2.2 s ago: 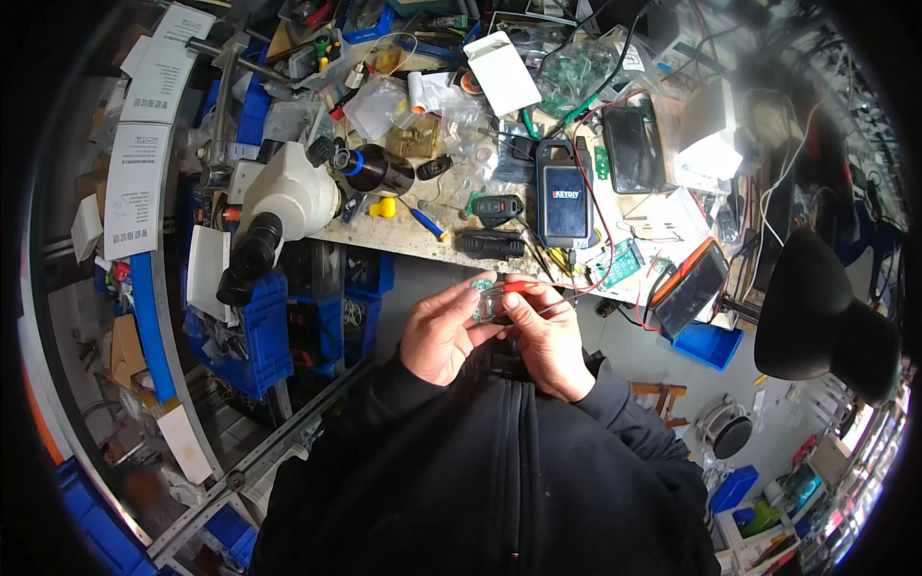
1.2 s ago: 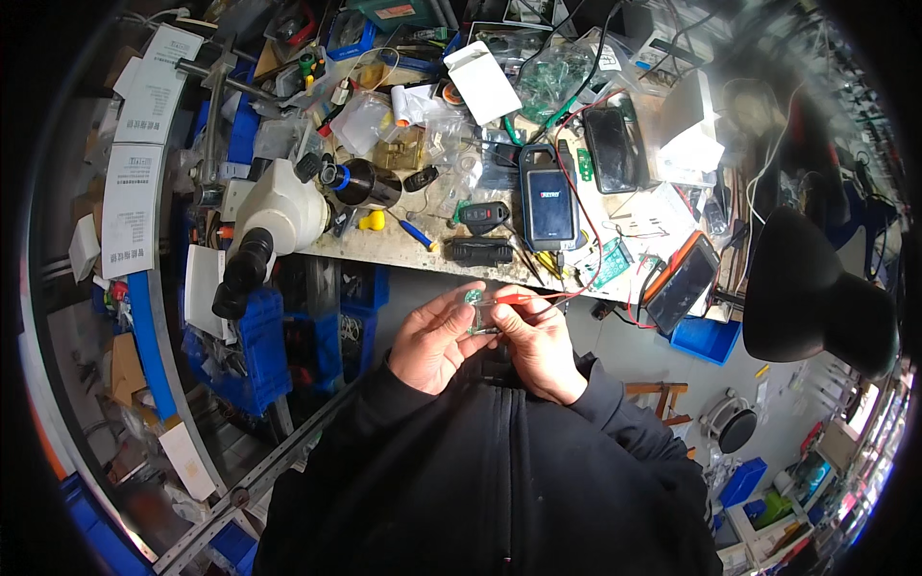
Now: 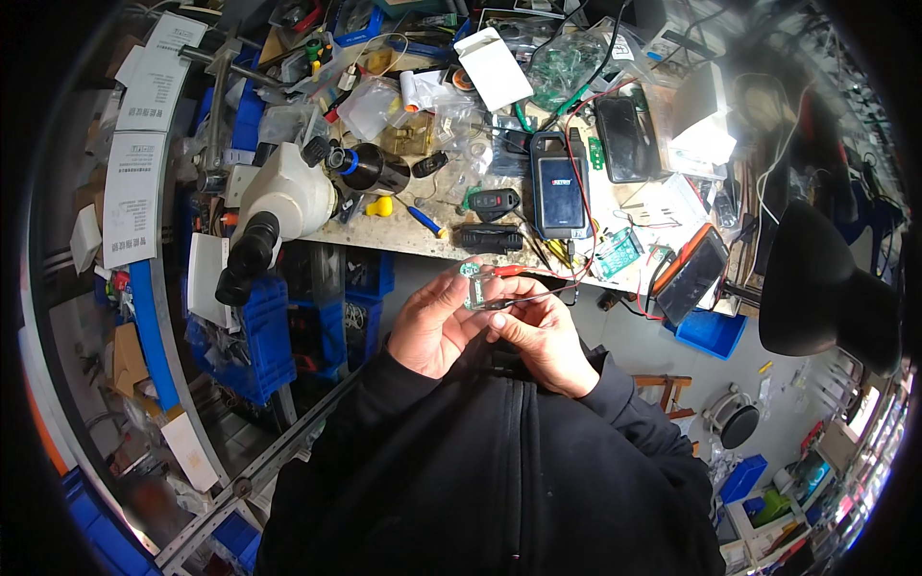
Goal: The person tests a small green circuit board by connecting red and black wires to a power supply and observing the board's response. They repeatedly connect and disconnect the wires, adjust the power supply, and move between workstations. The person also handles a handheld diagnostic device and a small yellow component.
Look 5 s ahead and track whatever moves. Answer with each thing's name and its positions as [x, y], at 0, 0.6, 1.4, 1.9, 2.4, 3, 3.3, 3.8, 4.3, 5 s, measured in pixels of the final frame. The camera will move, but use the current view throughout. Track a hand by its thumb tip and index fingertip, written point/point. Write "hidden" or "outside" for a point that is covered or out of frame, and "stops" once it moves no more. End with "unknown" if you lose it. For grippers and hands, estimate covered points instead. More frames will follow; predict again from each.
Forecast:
small green circuit board: [471, 279] [467, 278] [457, 246] [454, 236] [461, 228] [454, 205] [459, 202] [458, 205] [475, 240] [528, 240]
red test lead with clip: [510, 271] [507, 270] [492, 257] [491, 251] [498, 246] [491, 226] [493, 226] [494, 230] [513, 258] [561, 256]
black test lead with clip: [500, 304] [494, 303] [480, 267] [475, 268] [480, 265] [471, 250] [473, 250] [472, 253] [497, 288] [551, 290]
left hand: [455, 279]/[477, 265] [450, 277]/[475, 261] [455, 247]/[465, 228] [451, 226]/[466, 212] [460, 220]/[476, 209] [451, 197]/[464, 184] [451, 195]/[466, 184] [452, 197]/[467, 187] [466, 237]/[474, 222] [534, 229]/[529, 244]
right hand: [496, 315]/[496, 286] [493, 323]/[493, 291] [601, 406]/[594, 407] [553, 425]/[552, 423] [547, 413]/[549, 411] [546, 415]/[549, 412] [555, 412]/[547, 413] [707, 278]/[727, 248] [747, 34]/[747, 33] outside/[700, 6]

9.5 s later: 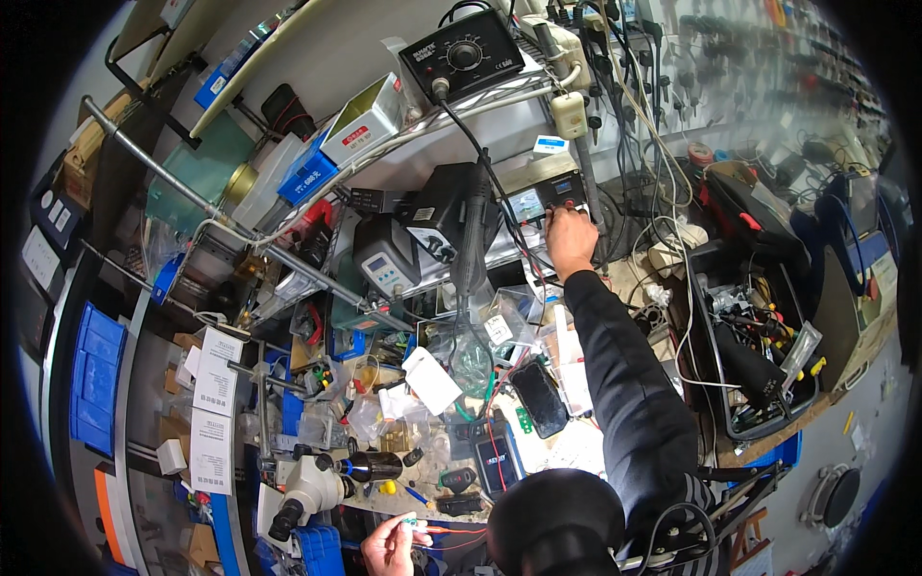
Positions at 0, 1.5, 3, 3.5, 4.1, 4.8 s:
small green circuit board: [411, 524] [411, 523] [401, 510] [372, 493] [364, 502] [365, 511]
red test lead with clip: [438, 530] [438, 529] [431, 523] [394, 507] [384, 512] [384, 519]
black test lead with clip: [434, 549] [434, 546] hidden [385, 522] [377, 526] [378, 534]
handheld diagnostic device: [496, 454] [496, 454] [496, 454] [496, 454] [494, 448] [502, 436]
left hand: [408, 525]/[420, 519] [408, 525]/[421, 520] [395, 510]/[404, 500] [365, 494]/[378, 483] [356, 503]/[366, 493] [360, 514]/[369, 504]
right hand: [550, 212]/[558, 220] [549, 213]/[557, 214] [571, 242]/[573, 227] [557, 528]/[561, 514] [495, 463]/[525, 427] [491, 446]/[520, 414]

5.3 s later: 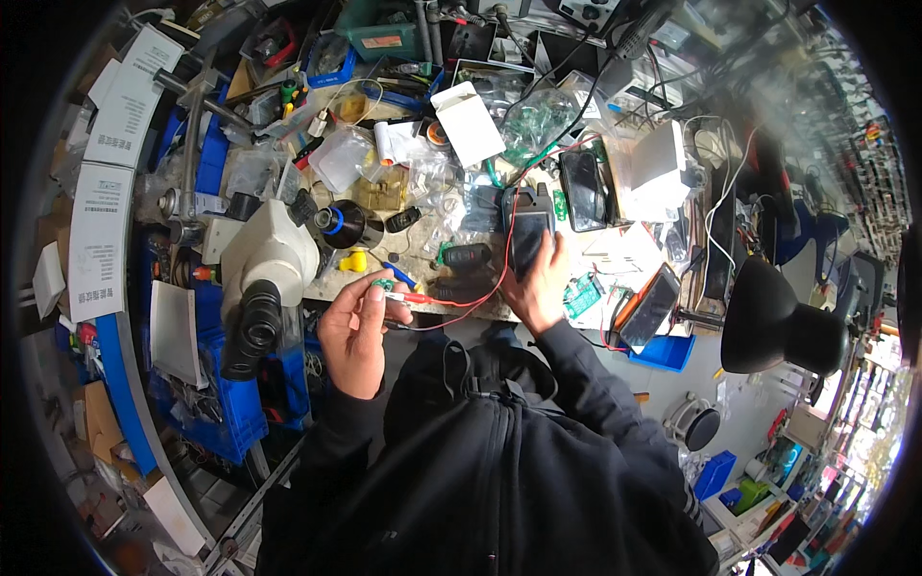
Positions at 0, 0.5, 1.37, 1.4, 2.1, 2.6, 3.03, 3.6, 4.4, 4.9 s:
small green circuit board: [383, 287] [394, 276] [366, 295] [365, 295] [367, 292] [364, 291] [364, 292] [362, 290] [383, 305] [389, 311]
red test lead with clip: [421, 298] [430, 291] [402, 304] [401, 304] [403, 300] [400, 299] [401, 299] [399, 300] [419, 308] [427, 312]
black test lead with clip: [406, 327] [412, 317] [389, 333] [388, 333] [390, 328] [387, 327] [387, 330] [385, 329] [403, 338] [410, 343]
left hand: [377, 291]/[387, 273] [386, 278]/[397, 263] [358, 298]/[368, 280] [357, 299]/[368, 281] [360, 295]/[372, 277] [357, 294]/[367, 277] [357, 295]/[366, 277] [352, 294]/[365, 273] [371, 311]/[382, 287] [384, 321]/[391, 292]
right hand: [511, 265]/[549, 231] [538, 318]/[550, 296] [504, 224]/[557, 194] [505, 223]/[556, 193] [503, 226]/[551, 194] [502, 227]/[557, 194] [502, 233]/[561, 202] [506, 250]/[565, 222] [513, 234]/[572, 207] [508, 299]/[530, 276]

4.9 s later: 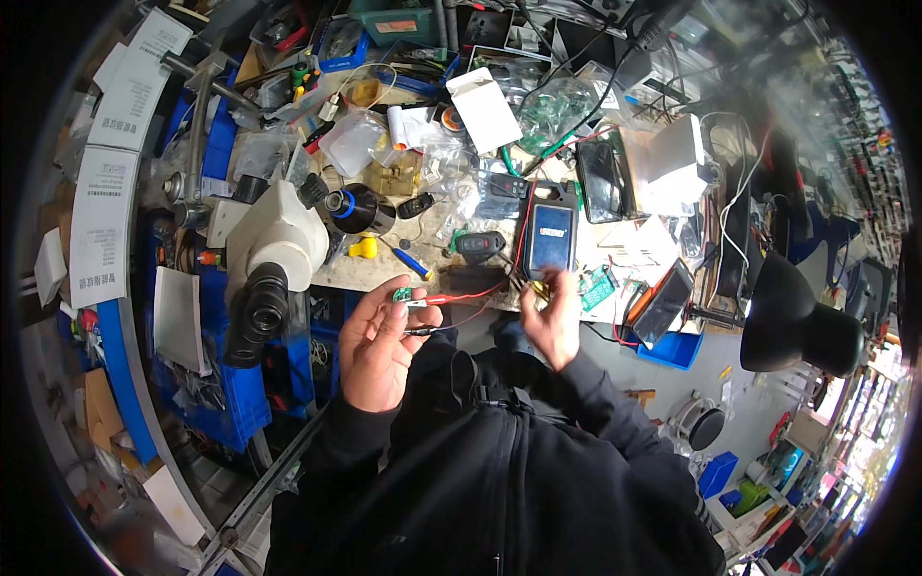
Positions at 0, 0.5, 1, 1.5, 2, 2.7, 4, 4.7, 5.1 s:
small green circuit board: [402, 298] [445, 326] [453, 332] [461, 348] [447, 343] [446, 344] [372, 325] [421, 321] [437, 331]
red test lead with clip: [441, 300] [487, 316] [476, 321] [532, 282] [523, 298] [545, 295] hidden [543, 257] [543, 257]
black test lead with clip: [422, 331] [464, 347] [471, 354] [469, 360] [467, 366] [467, 362] hidden [546, 308] [546, 308]
left hand: [396, 308]/[404, 279] [444, 341]/[449, 302] [451, 347]/[457, 313] [467, 365]/[465, 326] [444, 356]/[448, 327] [443, 355]/[445, 327] [378, 333]/[373, 311] [418, 327]/[419, 302] [442, 343]/[430, 325]
right hand: [522, 289]/[544, 267] [480, 350]/[478, 365] [480, 348]/[482, 314] [481, 352]/[477, 333] [489, 350]/[486, 334] [480, 372]/[461, 354] [706, 87]/[706, 85] [689, 49]/[680, 57] [682, 54]/[687, 54]

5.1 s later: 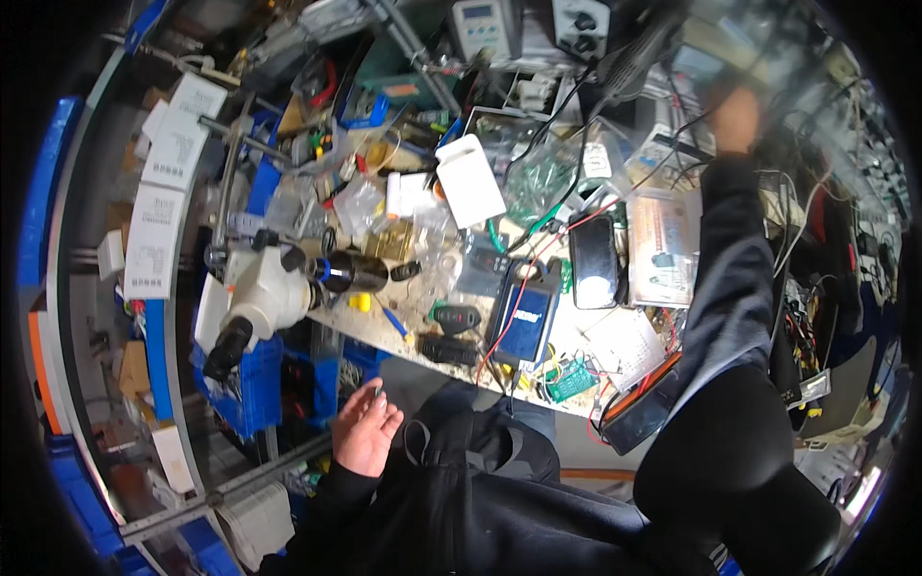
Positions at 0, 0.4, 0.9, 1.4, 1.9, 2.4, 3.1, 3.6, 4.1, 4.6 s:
small green circuit board: [379, 392] [384, 405] [394, 425] [416, 405] [637, 525] [772, 555] [843, 519] hidden hidden hidden
left hand: [378, 403]/[377, 385] [385, 413]/[383, 396] [396, 435]/[392, 416] [413, 411]/[422, 386] [633, 532]/[648, 516] [775, 557]/[773, 551] unknown
right hand: [712, 97]/[718, 97] [717, 85]/[725, 94] [718, 77]/[717, 92] [699, 323]/[705, 303] [598, 544]/[598, 538] outside/[731, 573] [738, 558]/[736, 556] [790, 560]/[786, 563] unknown

